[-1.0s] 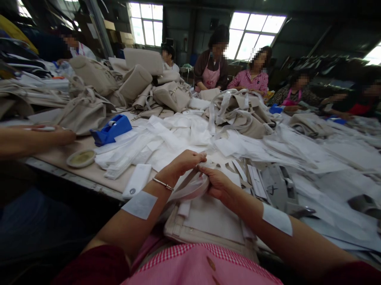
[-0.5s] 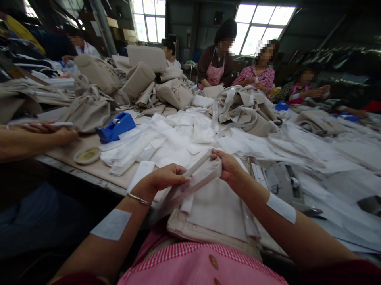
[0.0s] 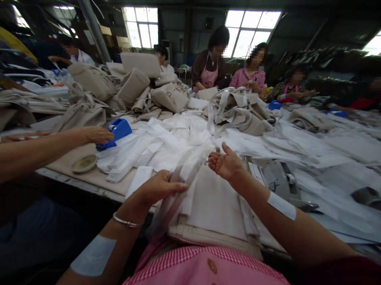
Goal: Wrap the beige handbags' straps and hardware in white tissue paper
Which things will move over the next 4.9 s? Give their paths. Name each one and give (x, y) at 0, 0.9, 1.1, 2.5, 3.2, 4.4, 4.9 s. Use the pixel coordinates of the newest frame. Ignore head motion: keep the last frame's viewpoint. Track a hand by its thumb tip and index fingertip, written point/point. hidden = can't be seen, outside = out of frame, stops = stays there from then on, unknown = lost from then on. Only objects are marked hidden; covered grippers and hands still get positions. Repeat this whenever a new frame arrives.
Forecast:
white tissue paper sleeve: (188, 170) (216, 163) (234, 158) (223, 156) (232, 149) (177, 125) (218, 151)
left hand: (187, 189)/(185, 191) (208, 170)/(205, 178) (205, 141)/(206, 149) (230, 165)/(229, 172) (227, 168)/(225, 179) (182, 129)/(194, 127) (225, 166)/(226, 165)
right hand: (220, 144)/(212, 150) (228, 151)/(226, 145) (233, 147)/(227, 144) (227, 144)/(224, 150) (236, 138)/(232, 142) (231, 143)/(231, 142) (224, 171)/(215, 182)

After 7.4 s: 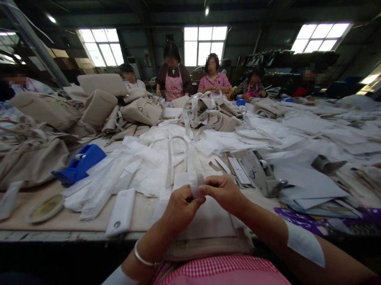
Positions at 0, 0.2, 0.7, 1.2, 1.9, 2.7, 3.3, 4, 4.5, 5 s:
white tissue paper sleeve: (194, 176) (193, 170) (197, 176) (197, 174) (198, 174) (201, 176) (201, 174) (203, 175) (206, 182) (204, 181)
left hand: (204, 198)/(203, 200) (196, 186)/(195, 191) (204, 198)/(203, 205) (205, 187)/(203, 196) (203, 183)/(201, 190) (208, 184)/(206, 188) (208, 175)/(205, 182) (209, 177)/(213, 186) (210, 191)/(208, 201) (209, 189)/(208, 197)
right hand: (199, 188)/(208, 196) (200, 195)/(202, 202) (205, 184)/(214, 190) (202, 194)/(210, 200) (203, 196)/(209, 200) (207, 173)/(211, 184) (205, 180)/(210, 187) (207, 174)/(211, 181) (231, 210)/(230, 200) (231, 221)/(242, 221)

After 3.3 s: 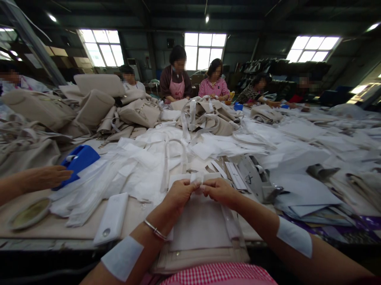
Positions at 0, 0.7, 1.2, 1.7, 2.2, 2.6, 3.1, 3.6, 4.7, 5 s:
beige handbag with straps: (201, 231) (201, 231) (201, 231) (201, 227) (197, 225) (187, 221) (183, 222) (183, 223) (188, 219) (191, 221)
white tissue paper sleeve: (197, 180) (199, 180) (202, 187) (199, 187) (201, 185) (199, 197) (200, 201) (205, 195) stops
small flat beige strip: hidden hidden hidden hidden hidden hidden hidden (220, 179) (216, 173) (222, 206)
left hand: (204, 181)/(200, 187) (205, 183)/(209, 192) (205, 197)/(203, 208) (205, 195)/(203, 203) (206, 190)/(206, 200) (204, 214)/(207, 222) (214, 220)/(210, 225) (214, 222)/(210, 222) (212, 216)/(210, 230) (213, 215)/(213, 227)
right hand: (200, 186)/(206, 193) (203, 179)/(207, 187) (226, 217)/(226, 206) (226, 229)/(237, 229) (212, 198)/(218, 205) (209, 211)/(213, 221) (212, 206)/(215, 224) (206, 205)/(207, 193) (217, 175)/(214, 179) (226, 205)/(231, 214)

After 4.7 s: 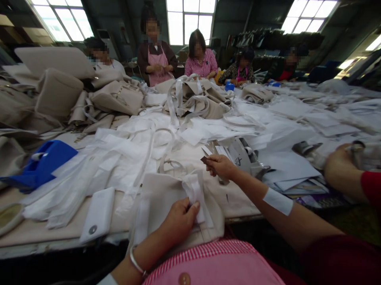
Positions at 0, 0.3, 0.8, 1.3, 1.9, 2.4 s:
beige handbag with straps: (176, 210) (179, 211) (179, 209) (172, 213) stops
small flat beige strip: (205, 160) (210, 193) (204, 196) hidden hidden hidden
left hand: (200, 204)/(198, 217) (201, 203)/(201, 214) (202, 204)/(202, 213) (200, 204)/(204, 208) (202, 206)/(199, 205) (201, 204)/(201, 219)
right hand: (206, 162)/(203, 166) (214, 192)/(219, 199) (208, 198)/(203, 205) (196, 204)/(193, 200) (194, 202)/(191, 197) (198, 206)/(193, 201)

